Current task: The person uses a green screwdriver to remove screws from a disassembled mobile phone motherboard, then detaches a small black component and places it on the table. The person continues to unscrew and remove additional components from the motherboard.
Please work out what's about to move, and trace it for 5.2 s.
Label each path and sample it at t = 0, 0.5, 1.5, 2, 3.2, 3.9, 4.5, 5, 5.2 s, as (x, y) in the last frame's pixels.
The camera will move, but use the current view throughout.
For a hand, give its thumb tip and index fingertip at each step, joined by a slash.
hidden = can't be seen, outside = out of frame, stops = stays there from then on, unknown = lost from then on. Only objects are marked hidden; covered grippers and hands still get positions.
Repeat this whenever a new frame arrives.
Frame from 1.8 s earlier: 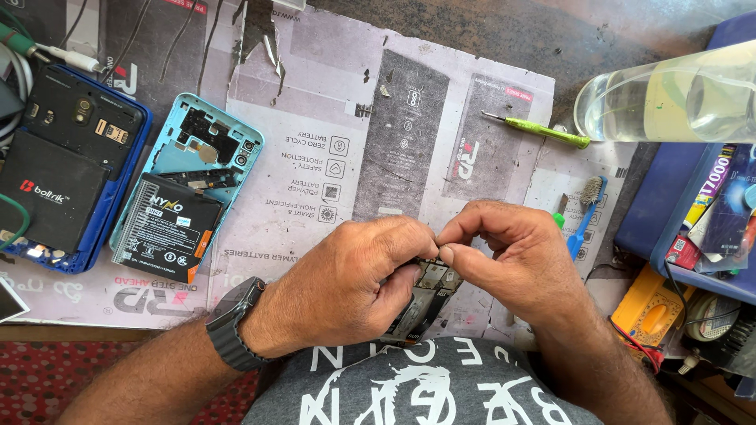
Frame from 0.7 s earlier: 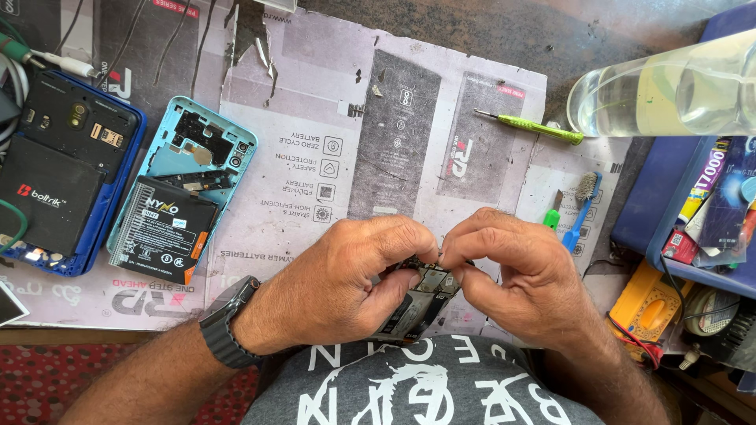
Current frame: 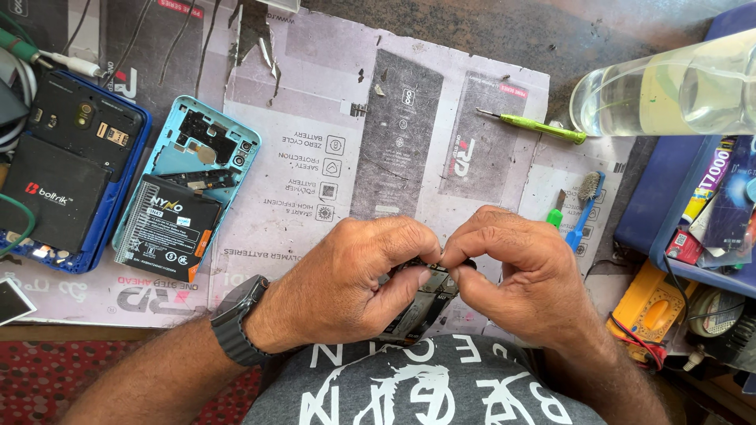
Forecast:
disassembled phone with exposed motherboard: (421, 303) (416, 302) (428, 288) (434, 291) (433, 299) stops
left hand: (418, 274)/(432, 262) (428, 263)/(430, 232) (418, 281)/(438, 233) (418, 279)/(438, 241) (423, 288)/(447, 256) (426, 291)/(448, 260) (429, 294)/(451, 262) (426, 292)/(453, 263) (429, 299)/(448, 268)
right hand: (461, 272)/(448, 263) (452, 273)/(445, 261) (464, 279)/(457, 243) (478, 268)/(460, 239) (460, 281)/(460, 261) (458, 288)/(458, 264) (462, 288)/(463, 266) stops

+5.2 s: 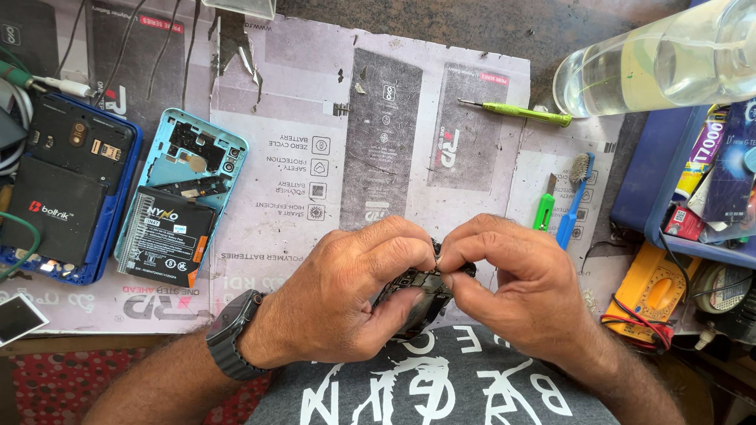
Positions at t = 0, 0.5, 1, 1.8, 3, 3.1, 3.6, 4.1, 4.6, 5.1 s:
disassembled phone with exposed motherboard: (421, 301) (418, 295) (423, 295) (424, 296) (438, 297) (436, 301) (425, 294) (425, 292) (427, 292) (420, 298)
green screwdriver: (516, 111) (516, 111) (516, 111) (516, 111) (516, 111) (522, 106) (525, 212) (557, 296) (555, 248) (551, 225)
left hand: (414, 296)/(429, 263) (423, 269)/(426, 241) (429, 274)/(425, 243) (423, 284)/(427, 263) (428, 282)/(438, 263) (424, 282)/(435, 263) (419, 274)/(418, 261) (422, 280)/(421, 263) stops
right hand: (452, 280)/(445, 264) (446, 276)/(443, 264) (442, 280)/(458, 260) (443, 281)/(454, 250) (557, 178)/(568, 147) (542, 150)/(551, 108) (533, 210)/(512, 186) (540, 314)/(531, 274) (547, 260)/(543, 237) (532, 235)/(542, 211)

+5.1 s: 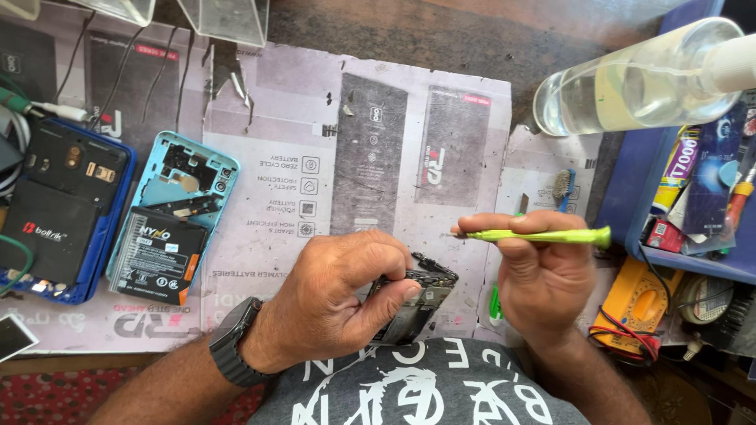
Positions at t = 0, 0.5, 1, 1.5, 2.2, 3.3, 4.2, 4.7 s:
disassembled phone with exposed motherboard: (409, 309) (407, 311) (405, 314) (407, 318) (379, 342) (406, 333) stops
green screwdriver: (534, 236) (466, 258) (471, 271) (538, 234) (486, 215) (538, 303) (536, 321) (531, 284)
left hand: (416, 291)/(404, 277) (410, 290)/(397, 276) (410, 292)/(397, 278) (411, 285)/(400, 276) (414, 241)/(405, 223) (410, 307)/(412, 274) (410, 321)/(407, 294) (408, 323)/(406, 294)
right hand: (514, 246)/(523, 224) (436, 249)/(468, 247) (454, 257)/(462, 248) (564, 219)/(501, 196) (488, 221)/(465, 213) (478, 305)/(494, 290) (474, 320)/(487, 299) (484, 302)/(489, 285)

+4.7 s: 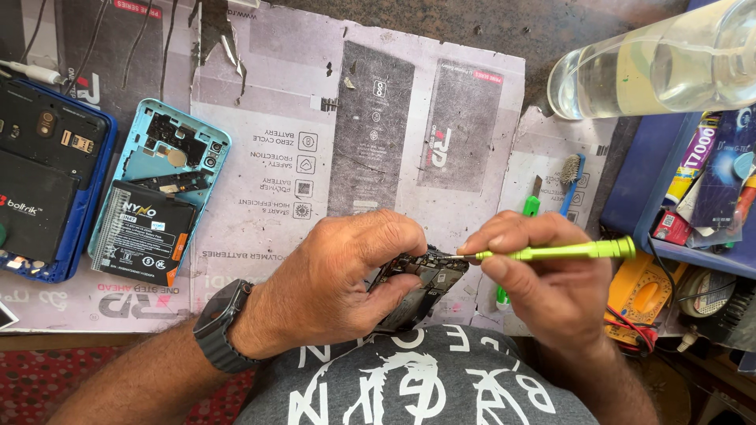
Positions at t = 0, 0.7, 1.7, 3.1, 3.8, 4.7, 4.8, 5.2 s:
disassembled phone with exposed motherboard: (416, 293) (425, 295) (421, 298) (427, 295) (427, 299) (434, 298) (431, 299) (426, 301)
green screwdriver: (541, 253) (534, 231) (544, 265) (530, 233) (518, 228) (541, 262) (526, 257) (511, 241)
left hand: (417, 285)/(416, 255) (424, 297)/(427, 255) (424, 297)/(426, 263) (415, 289)/(434, 251) (415, 294)/(438, 265) stops
right hand: (494, 267)/(501, 250) (509, 250)/(502, 240) (481, 272)/(490, 258) (491, 255)/(491, 240) (481, 254)/(478, 238) (489, 276)/(472, 254) (469, 283)/(458, 261) (454, 276)/(450, 264)

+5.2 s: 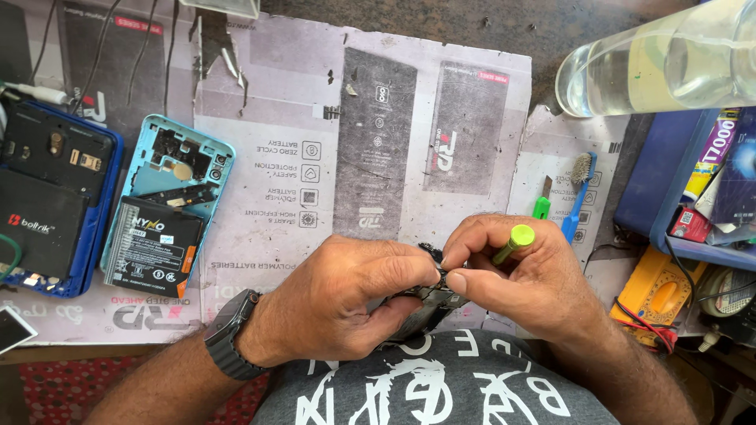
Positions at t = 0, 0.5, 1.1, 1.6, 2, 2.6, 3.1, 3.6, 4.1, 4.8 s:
green screwdriver: (510, 247) (510, 248) (540, 303) (543, 278) (543, 273) (541, 273) (538, 275) (539, 273) (597, 258) (483, 254)
left hand: (417, 306)/(433, 278) (415, 306)/(429, 285) (411, 307)/(425, 285) (413, 306)/(428, 284) (417, 310)/(429, 284) (424, 292)/(431, 272) (423, 289)/(425, 271) (422, 288)/(426, 272) (419, 277)/(420, 262) (422, 277)/(429, 234)
right hand: (453, 283)/(449, 271) (454, 280)/(449, 269) (520, 312)/(520, 291) (537, 290)/(532, 269) (536, 283)/(532, 264) (535, 283)/(533, 266) (530, 289)/(528, 271) (531, 283)/(530, 268) (577, 258)/(557, 248) (437, 269)/(440, 262)

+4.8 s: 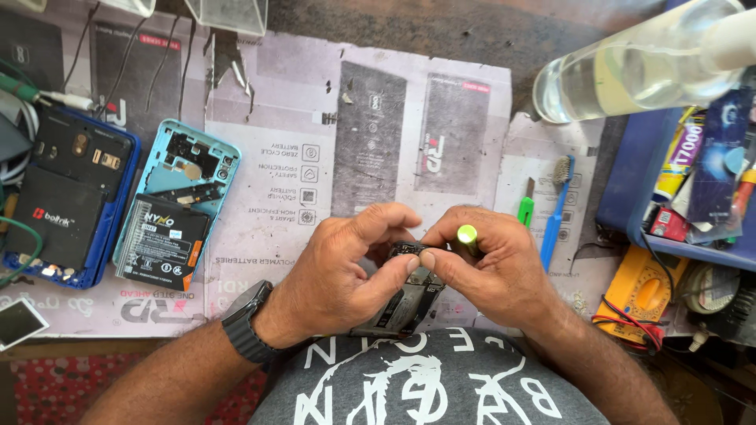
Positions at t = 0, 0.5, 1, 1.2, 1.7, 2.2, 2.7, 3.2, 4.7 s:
disassembled phone with exposed motherboard: (405, 295) (401, 293) (374, 260) (371, 264) (378, 260) stops
green screwdriver: (468, 242) (476, 237) (595, 235) (574, 211) (562, 203) (501, 166) (481, 142) (506, 169) (484, 196)
left hand: (411, 260)/(415, 221) (409, 263)/(410, 239) (378, 229)/(377, 195) (373, 224)/(370, 192) (386, 226)/(374, 185) (377, 199)/(375, 179) (375, 197)/(369, 168) (398, 211)/(390, 184) (396, 211)/(381, 179)
right hand: (426, 258)/(428, 252) (431, 260)/(426, 251) (563, 238)/(562, 217) (555, 212)/(599, 185) (559, 203)/(628, 188) (501, 176)/(561, 156) (478, 148)/(528, 123) (532, 168)/(581, 136) (494, 202)/(553, 178)

